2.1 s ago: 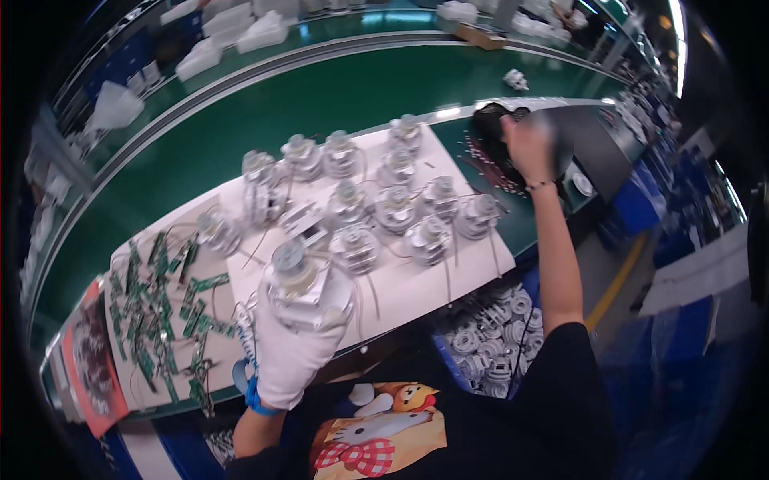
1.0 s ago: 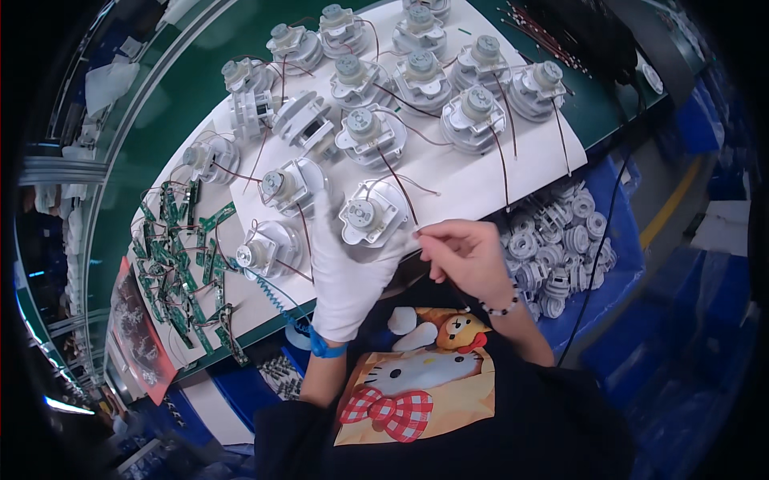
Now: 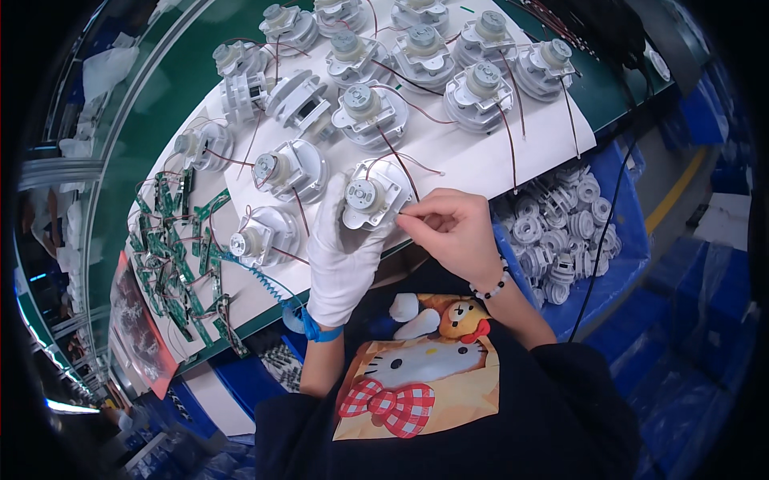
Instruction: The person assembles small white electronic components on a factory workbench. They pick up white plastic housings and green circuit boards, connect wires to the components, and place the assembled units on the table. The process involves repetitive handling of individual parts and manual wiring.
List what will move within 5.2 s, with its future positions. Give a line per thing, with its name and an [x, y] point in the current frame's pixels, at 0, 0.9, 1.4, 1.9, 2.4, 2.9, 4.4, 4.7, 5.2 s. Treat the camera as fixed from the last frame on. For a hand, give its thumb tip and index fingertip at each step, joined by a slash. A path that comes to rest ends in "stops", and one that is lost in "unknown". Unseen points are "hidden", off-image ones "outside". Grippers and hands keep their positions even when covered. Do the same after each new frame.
white motor assembly: [374, 196] [427, 153] [403, 182] [363, 194] [380, 194] [405, 197] outside stops
white motor assembly: [421, 12] [421, 12] [421, 12] [421, 12] [421, 12] [421, 12] [421, 12] [421, 16] outside
red and black wire: [400, 214] hidden hidden [424, 209] [410, 199] hidden hidden hidden hidden
left hand: [388, 223]/[339, 176] [404, 203]/[371, 165] [402, 202]/[371, 164] [388, 211]/[335, 169] [392, 211]/[352, 169] [402, 228]/[360, 177] [361, 238]/[343, 202] stops
right hand: [403, 220]/[402, 217] [455, 172]/[451, 175] [424, 198]/[421, 194] [405, 205]/[405, 205] [407, 205]/[409, 206] [406, 240]/[401, 143] outside [443, 33]/[412, 9] outside

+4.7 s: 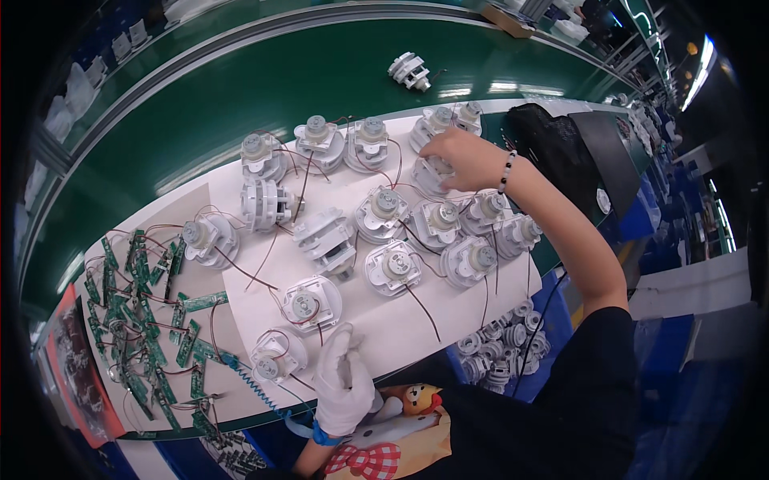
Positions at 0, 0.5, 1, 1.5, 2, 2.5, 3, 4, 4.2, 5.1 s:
white motor assembly: [435, 172] [464, 116] [379, 339] [374, 330] stops
white motor assembly: [410, 71] [410, 71] [410, 71] [410, 71] [358, 24] [313, 380] [322, 400] [336, 373] stops
left hand: [350, 360]/[343, 333] [352, 357]/[345, 332] [332, 381]/[319, 360] [339, 383]/[328, 378] [331, 377]/[319, 367] [344, 385]/[302, 376] [322, 395]/[292, 373] [366, 396]/[297, 369] [346, 428]/[287, 411] [364, 410]/[356, 411]
right hand: [446, 189]/[427, 158] [474, 91]/[471, 94] [377, 362]/[396, 328] [338, 62]/[361, 52] [334, 74]/[366, 18] [346, 396]/[309, 354] [526, 154]/[522, 140] [567, 147]/[573, 143] [619, 256]/[615, 240] [375, 415]/[377, 409]

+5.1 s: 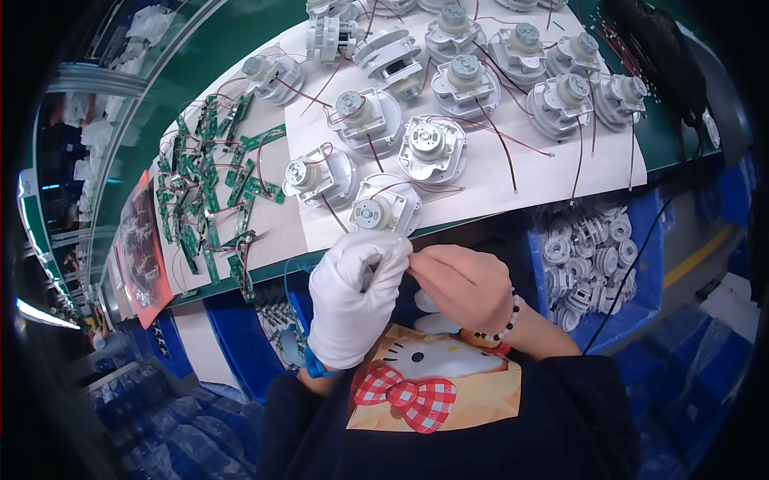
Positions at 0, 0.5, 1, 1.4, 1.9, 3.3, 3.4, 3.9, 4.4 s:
white motor assembly: [383, 209] [384, 211] [387, 209] [389, 213] [400, 214] [279, 34] stops
red and black wire: [410, 253] [406, 230] [405, 226] [404, 233] [427, 241] hidden hidden hidden hidden
red and black wire: hidden hidden hidden hidden hidden hidden hidden [662, 28] [464, 186]
left hand: [403, 257]/[391, 253] [361, 214]/[358, 179] [362, 210]/[363, 182] [368, 216]/[365, 191] [418, 219]/[383, 181] [214, 5]/outside [202, 5]/outside [208, 148]/[189, 68] [432, 176]/[441, 110]
right hand: [417, 271]/[418, 258] [412, 237]/[412, 229] [406, 232]/[406, 236] [405, 232]/[403, 233] [427, 256]/[422, 232] [617, 61]/[622, 63] [619, 61]/[622, 61] [659, 22]/[661, 21] [492, 194]/[492, 189]

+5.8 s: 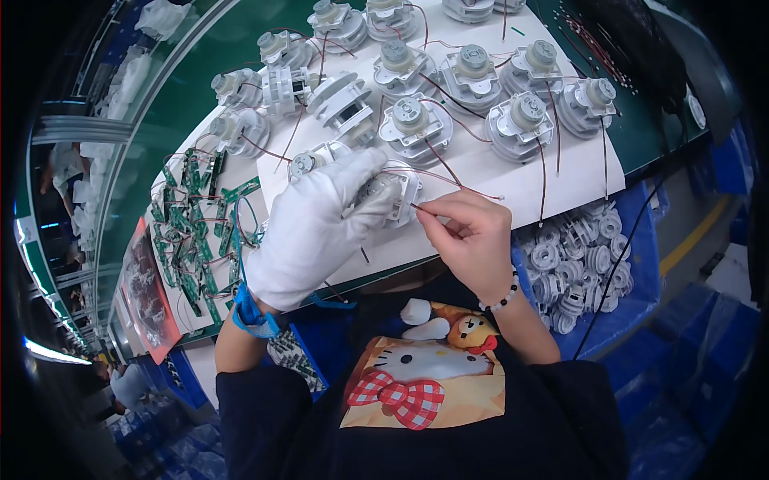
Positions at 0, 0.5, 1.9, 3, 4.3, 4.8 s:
white motor assembly: [388, 196] [385, 194] outside [436, 13] [434, 28] [453, 17]
white motor assembly: [342, 107] [342, 107] [342, 107] [339, 108] [323, 90] [323, 90]
left hand: [393, 195]/[387, 164] [396, 212]/[393, 171] [261, 335]/[228, 310] [262, 316]/[237, 292] [262, 287]/[246, 264] [267, 285]/[251, 260]

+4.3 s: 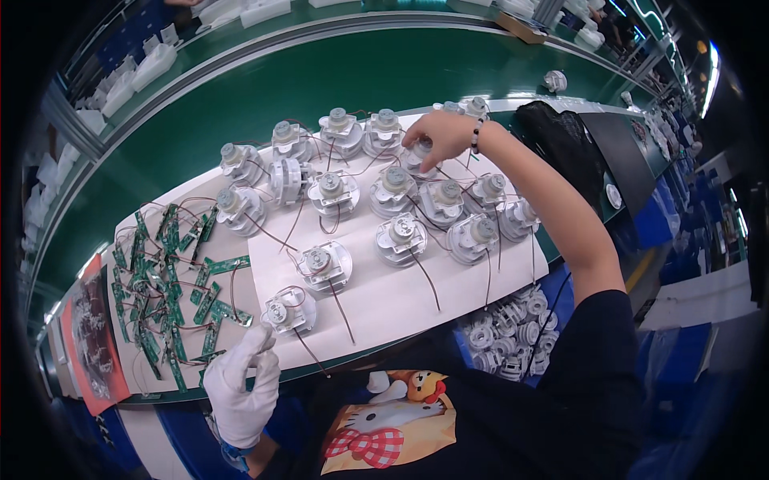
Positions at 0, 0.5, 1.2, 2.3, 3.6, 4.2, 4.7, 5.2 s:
white motor assembly: [421, 156] [433, 146] [433, 138] [431, 151] stops
white motor assembly: [487, 194] [487, 194] [487, 194] [515, 160] [478, 160] stops
white motor assembly: [441, 202] [441, 202] [441, 202] [441, 202] [475, 168] [414, 152] [444, 185] [440, 193]
left hand: [267, 356]/[260, 332] [274, 354]/[267, 329] [271, 350]/[265, 322] [281, 342]/[277, 314] [312, 337]/[302, 301] [440, 197]/[389, 120] [236, 285]/[163, 195] [266, 331]/[219, 279]
right hand: [420, 167]/[405, 143] [428, 149]/[432, 124] [434, 145]/[433, 124] [524, 161]/[517, 139] [489, 133]/[472, 110] [422, 206]/[425, 107] [435, 210]/[453, 163] [448, 200]/[454, 163]

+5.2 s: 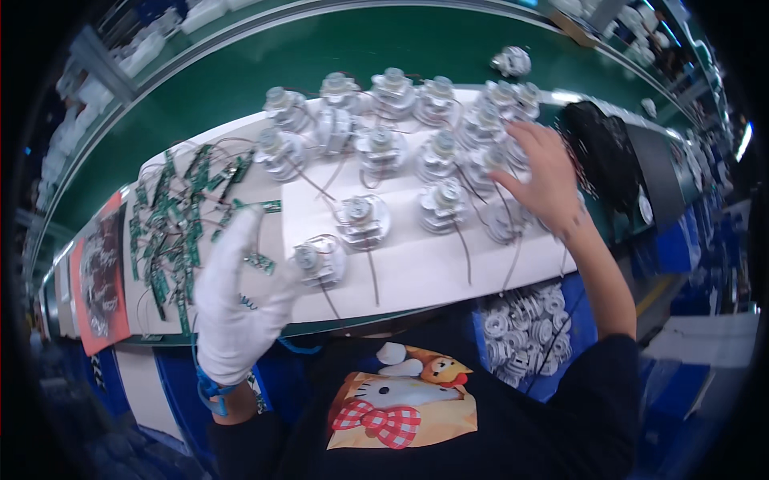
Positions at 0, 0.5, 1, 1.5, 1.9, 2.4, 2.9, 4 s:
white motor assembly: [317, 260] [328, 260] [329, 273] [367, 210] [370, 225] stops
white motor assembly: [512, 61] [512, 61] [481, 63] [611, 55] [381, 270] [397, 286] [395, 273] [393, 281]
left hand: [294, 275]/[253, 210] [342, 279]/[304, 239] [341, 303]/[294, 279] [361, 233]/[328, 195] [404, 334]/[347, 257] [414, 298]/[388, 257] [416, 283]/[392, 230] [402, 301]/[374, 249]
right hand: [497, 174]/[509, 138] [539, 78]/[534, 66] [495, 76]/[485, 53] [582, 74]/[604, 37] [366, 305]/[399, 233] [484, 284]/[479, 239] [551, 176]/[549, 170] [430, 296]/[429, 296]

